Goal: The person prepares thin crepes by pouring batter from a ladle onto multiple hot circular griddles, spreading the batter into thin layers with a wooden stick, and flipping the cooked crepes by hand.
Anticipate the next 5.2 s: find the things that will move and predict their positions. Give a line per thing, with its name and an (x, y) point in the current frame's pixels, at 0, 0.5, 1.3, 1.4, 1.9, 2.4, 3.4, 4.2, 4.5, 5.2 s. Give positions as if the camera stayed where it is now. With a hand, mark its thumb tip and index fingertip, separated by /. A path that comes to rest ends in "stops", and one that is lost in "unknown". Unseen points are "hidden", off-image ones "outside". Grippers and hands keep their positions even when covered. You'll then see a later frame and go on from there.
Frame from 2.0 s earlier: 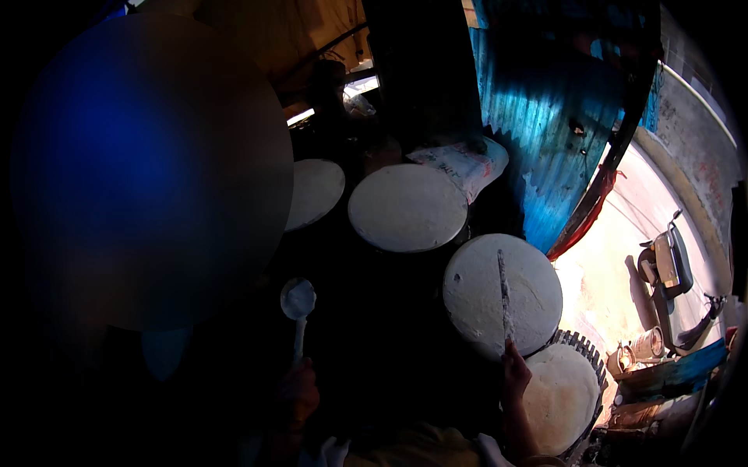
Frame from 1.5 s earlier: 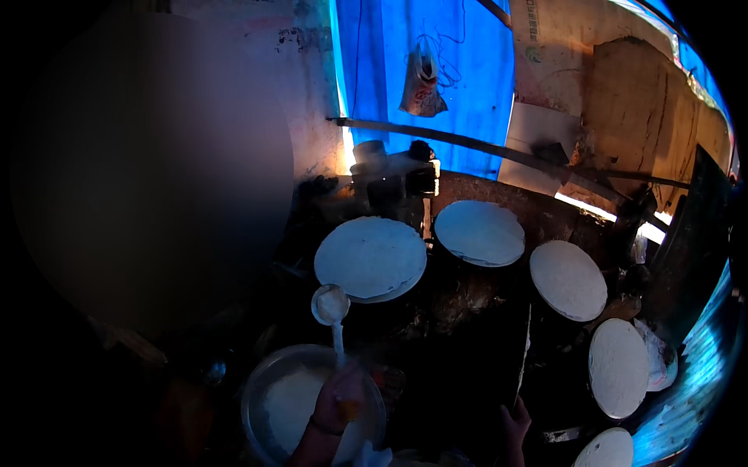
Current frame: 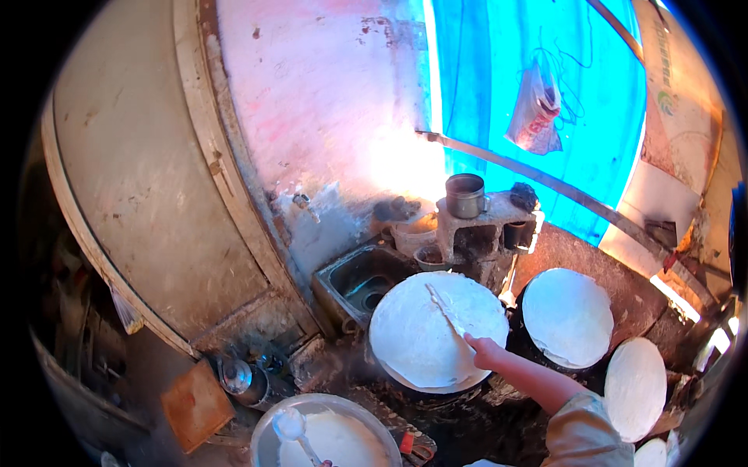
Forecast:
metal ladle with orange handle: (304, 444) (302, 445) (288, 457) (285, 460) outside outside hidden hidden hidden hidden
long wooden spreading stick: (451, 321) (459, 356) (484, 372) (481, 377) (391, 346) (394, 295) hidden hidden hidden hidden
thin round crepe: (437, 329) (437, 329) (437, 329) (437, 329) (439, 334) (443, 310) hidden hidden hidden hidden
left hand: (324, 466)/outside outside outside outside outside outside (355, 443)/(358, 445) outside outside outside
right hand: (477, 355)/(465, 335) (481, 367)/(477, 353) (490, 384)/(491, 376) (484, 395)/(486, 387) (421, 384)/(429, 376) (439, 329)/(452, 332) unknown

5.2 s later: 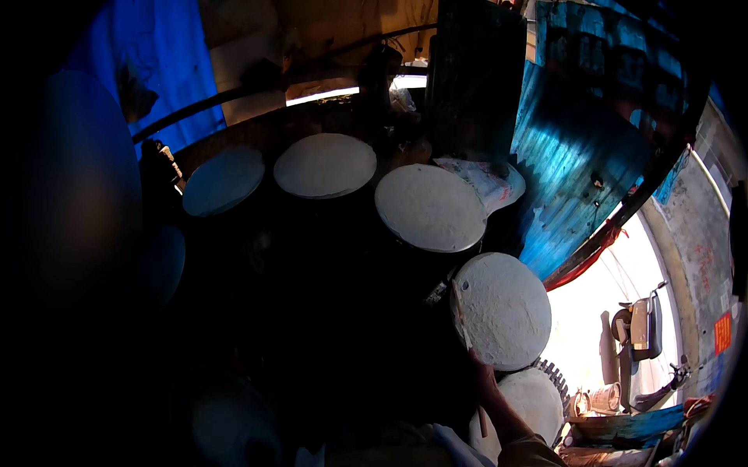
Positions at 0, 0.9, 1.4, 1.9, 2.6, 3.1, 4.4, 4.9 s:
metal ladle with orange handle: hidden (277, 428) (192, 434) (165, 464) (129, 366) (159, 250) (132, 324) (124, 332)
long wooden spreading stick: (470, 348) (275, 386) (228, 412) (147, 421) (164, 346) (185, 253) (158, 265) (138, 285)
left hand: (250, 440)/(249, 448) (303, 443)/(305, 441) (241, 462)/(236, 455) outside (152, 392)/(153, 382) (170, 265)/(164, 259) (158, 340)/(150, 338) (158, 331)/(147, 324)
right hand: (470, 372)/(469, 353) (301, 397)/(293, 388) (259, 413)/(245, 407) (195, 428)/(174, 418) (193, 354)/(184, 346) (196, 268)/(195, 265) (161, 263)/(166, 268) (177, 259)/(171, 259)

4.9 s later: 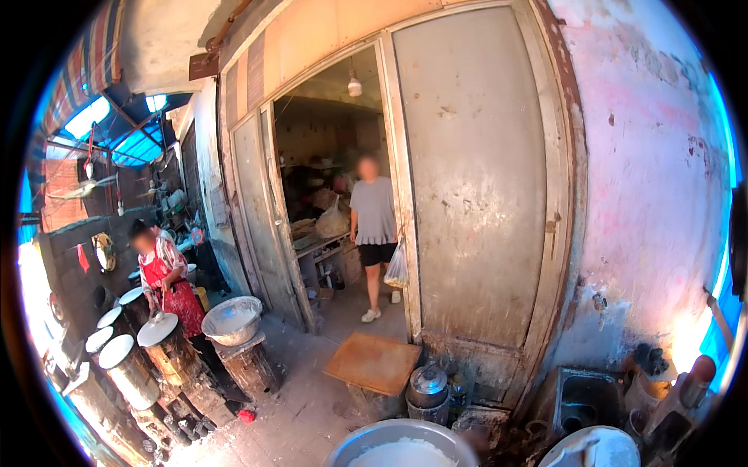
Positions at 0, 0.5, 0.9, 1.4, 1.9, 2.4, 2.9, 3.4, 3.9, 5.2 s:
metal ladle with orange handle: (533, 449) (515, 450) (495, 455) (479, 455) (489, 457) outside (439, 466) outside outside outside
long wooden spreading stick: (588, 453) outside outside outside outside outside outside outside outside outside

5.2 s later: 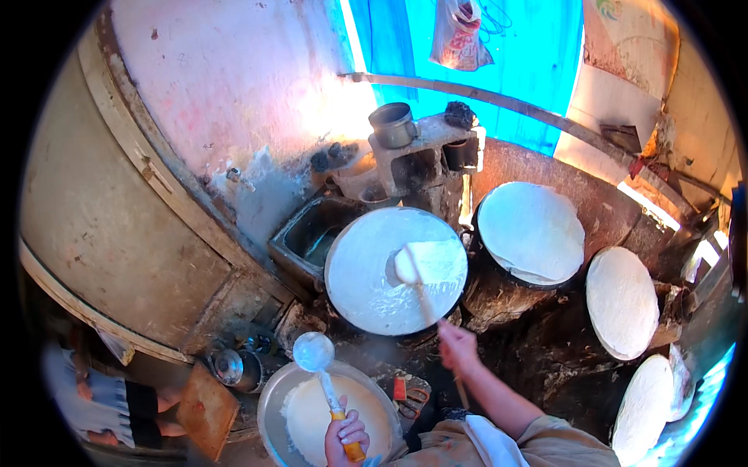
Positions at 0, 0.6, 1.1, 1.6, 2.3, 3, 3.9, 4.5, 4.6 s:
metal ladle with orange handle: (327, 388) (360, 324) (387, 324) (302, 377) (284, 397) (414, 239) (328, 307) (401, 285) (434, 268)
long wooden spreading stick: (432, 318) (438, 302) (415, 324) (437, 285) (439, 316) (450, 256) (465, 288) (492, 299) (490, 294)
left hand: (351, 422)/(348, 403) (362, 391)/(371, 357) (410, 348)/(406, 353) (328, 392)/(332, 390) (314, 430)/(315, 417) (441, 267)/(436, 264) (326, 346)/(343, 334) (416, 336)/(416, 325) (447, 315)/(443, 305)
right hand: (446, 327)/(441, 321) (454, 308)/(449, 314) (426, 340)/(416, 338) (472, 301)/(468, 292) (442, 334)/(437, 326) (460, 266)/(453, 268) (461, 298)/(454, 293) (495, 320)/(492, 309) (495, 316)/(491, 306)

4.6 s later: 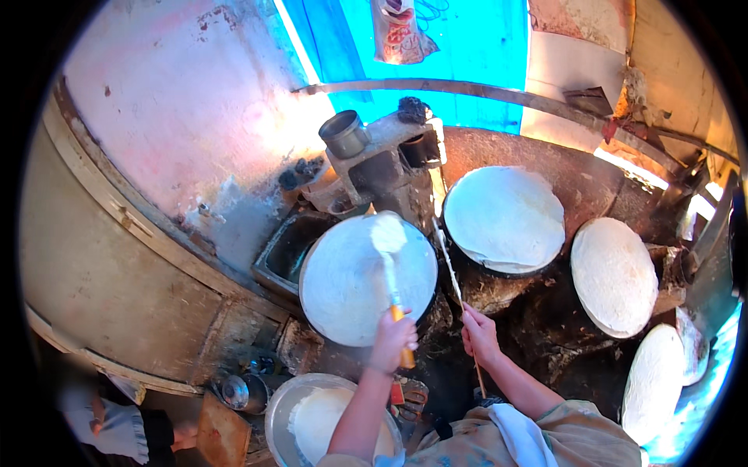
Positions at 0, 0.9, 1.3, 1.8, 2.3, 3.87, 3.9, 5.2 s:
metal ladle with orange handle: (390, 277) (356, 311) (383, 297) (580, 338) (656, 436) (383, 446) (382, 448) outside
long wooden spreading stick: (457, 292) (440, 241) (637, 188) hidden hidden (441, 428) (434, 434) (303, 430)
thin round crepe: (504, 218) (505, 212) (567, 191) (637, 439) outside hidden hidden hidden
left hand: (411, 321)/(408, 312) (368, 358)/(367, 369) (391, 346)/(401, 340) (543, 372)/(550, 377) (632, 451)/(633, 451) (404, 466)/(406, 466) outside/(404, 466) outside
right hand: (466, 314)/(462, 303) (467, 246)/(466, 246) (615, 230)/(613, 237) unknown

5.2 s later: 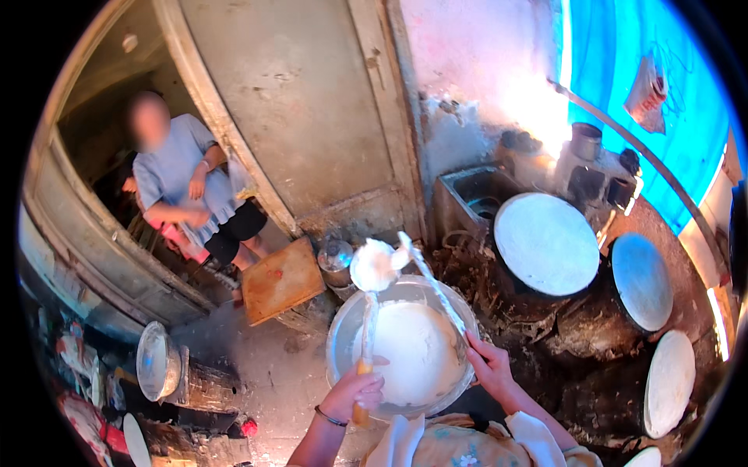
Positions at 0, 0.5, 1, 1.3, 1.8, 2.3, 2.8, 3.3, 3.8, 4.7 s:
metal ladle with orange handle: (369, 318) (549, 290) (662, 293) (647, 279) (641, 254) (621, 250) (614, 249) (608, 232) (592, 229) (596, 226)
long wooden spreading stick: (446, 306) (561, 317) (645, 327) (645, 327) (643, 300) (636, 287) (645, 283) (641, 278) (638, 289) (645, 282)
left hand: (376, 376)/(385, 367) (528, 341)/(535, 336) (652, 317)/(654, 301) (630, 293)/(636, 284) (626, 269)/(631, 260) (615, 276)/(613, 266) (605, 292)/(602, 284) (606, 280)/(601, 276) (596, 288)/(593, 280) (603, 273)/(599, 279)
right hand: (466, 354)/(467, 333) (556, 361)/(565, 344) (636, 339)/(641, 335) (642, 328)/(642, 322) (644, 300)/(642, 298) (637, 288)/(636, 289) (649, 296)/(646, 297) (648, 297)/(645, 297) (653, 304)/(648, 303) (653, 295)/(648, 294)

